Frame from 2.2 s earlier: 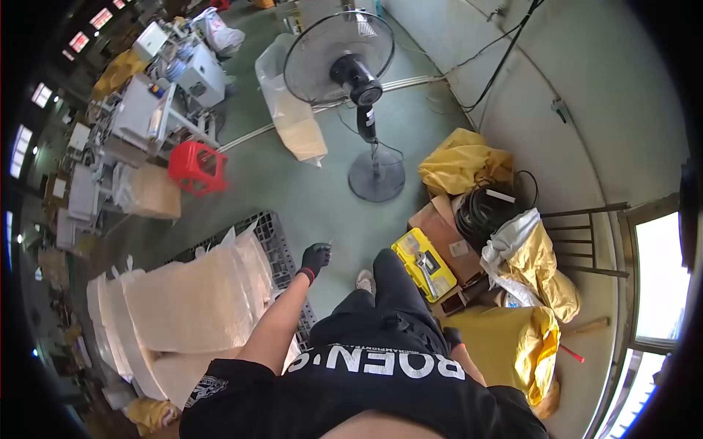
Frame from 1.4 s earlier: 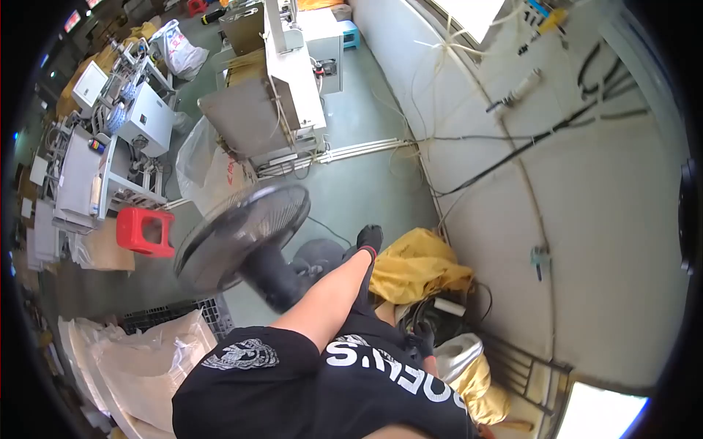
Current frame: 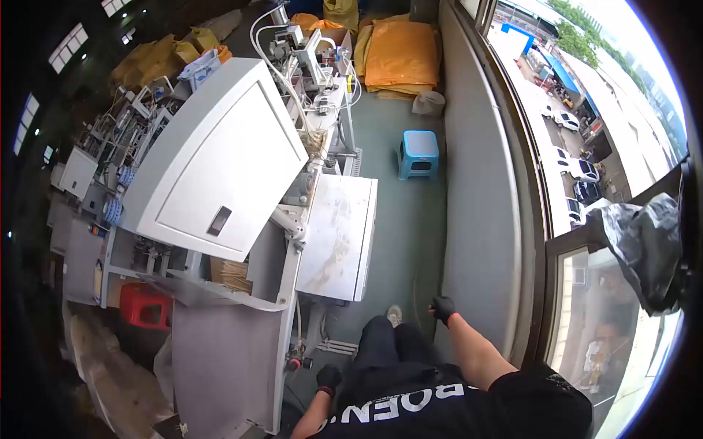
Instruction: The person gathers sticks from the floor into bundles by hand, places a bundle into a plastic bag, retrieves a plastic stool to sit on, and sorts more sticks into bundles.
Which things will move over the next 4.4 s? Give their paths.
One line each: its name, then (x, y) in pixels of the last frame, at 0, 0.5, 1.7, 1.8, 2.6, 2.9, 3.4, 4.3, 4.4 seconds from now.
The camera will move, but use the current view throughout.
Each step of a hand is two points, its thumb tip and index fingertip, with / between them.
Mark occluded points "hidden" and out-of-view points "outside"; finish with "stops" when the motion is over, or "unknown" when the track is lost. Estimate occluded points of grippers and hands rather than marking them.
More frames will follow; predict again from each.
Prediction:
blue plastic stool with grey seat: (418, 153) (418, 153) (415, 94) (416, 81) (419, 27) (412, 21) (390, 13) stops
left hand: (337, 368)/(339, 367) (381, 288)/(377, 287) (396, 67)/(396, 73) (391, 45)/(390, 48) (315, 54)/(307, 67) (314, 55)/(304, 67) (304, 57)/(300, 70) (308, 41)/(301, 47) (313, 35)/(307, 41)
right hand: (430, 299)/(430, 300) (430, 191)/(430, 195) (424, 80)/(426, 81) (421, 66)/(429, 68) (418, 14)/(420, 20) (412, 10)/(417, 15) (390, 2)/(394, 6) stops

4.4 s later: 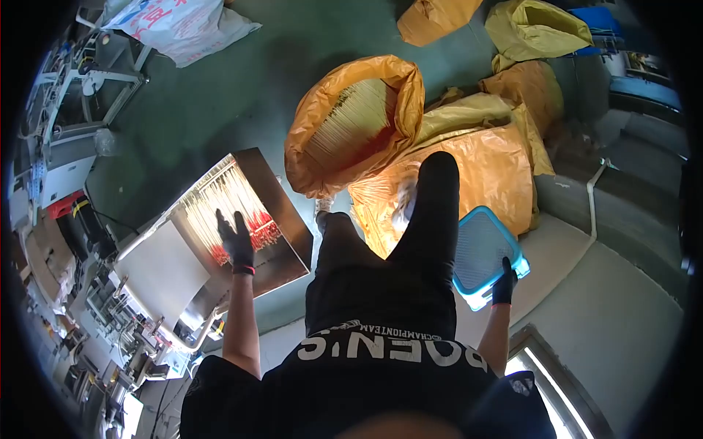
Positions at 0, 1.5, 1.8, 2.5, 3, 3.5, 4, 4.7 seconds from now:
blue plastic stool with grey seat: (485, 256) outside outside outside outside outside (124, 3) (52, 115)
left hand: (240, 214)/(219, 212) outside outside (193, 18)/(192, 27) outside outside outside (75, 131)/(82, 116)
right hand: (504, 260)/(506, 256) outside unknown

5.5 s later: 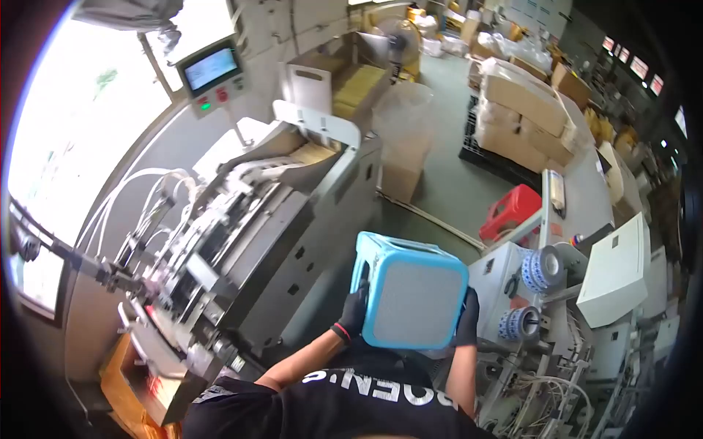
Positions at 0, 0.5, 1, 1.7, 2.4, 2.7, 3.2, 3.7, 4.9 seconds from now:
blue plastic stool with grey seat: (412, 294) (484, 140) (482, 73) (462, 32) (452, 18) (451, 12) (459, 10) (472, 12) (462, 28)
left hand: (361, 283)/(370, 297) (442, 147)/(447, 156) (454, 81)/(458, 90) (446, 39)/(445, 42) (440, 24)/(442, 27) (438, 17)/(440, 19) (449, 14)/(450, 16) (464, 16)/(465, 17) (458, 25)/(458, 26)
right hand: (472, 292)/(460, 286) (510, 166)/(500, 165) (499, 91)/(494, 92) (472, 43)/(472, 44) (462, 25)/(461, 27) (458, 18)/(456, 19) (465, 16)/(465, 17) (479, 18)/(477, 18) (466, 33)/(467, 34)

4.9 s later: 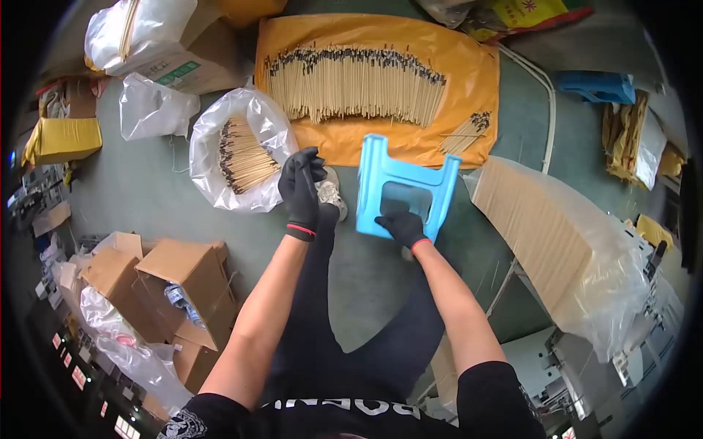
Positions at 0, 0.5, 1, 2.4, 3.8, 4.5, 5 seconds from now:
blue plastic stool with grey seat: (404, 192) (388, 227) (385, 237) (385, 237) hidden hidden hidden
bundle of wooden sticks with black bands: hidden hidden hidden (387, 212) (395, 233) stops
left hand: (304, 160)/(316, 153) (325, 115)/(330, 103) (395, 127)/(391, 121) (401, 212)/(399, 199) (407, 243)/(407, 223) (408, 240)/(406, 230) (405, 238)/(403, 227)
right hand: (378, 222)/(387, 221) (371, 238)/(379, 244) (371, 158)/(373, 155) (410, 230)/(416, 208) (413, 223)/(409, 222) stops

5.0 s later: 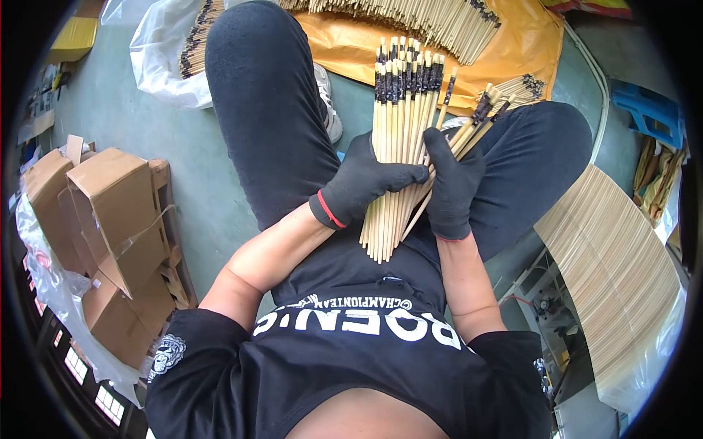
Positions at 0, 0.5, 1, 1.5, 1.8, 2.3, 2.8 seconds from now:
left hand: (421, 172)/(419, 150) (422, 169)/(421, 154) (417, 168)/(418, 149) (416, 163)/(416, 148) (416, 159)/(417, 147) (417, 161)/(417, 146) (413, 164)/(419, 157)
right hand: (438, 133)/(434, 132) (438, 136)/(437, 133) (416, 140)/(426, 123) (433, 138)/(437, 123) (428, 136)/(431, 119) (429, 138)/(433, 121) (430, 141)/(436, 120)

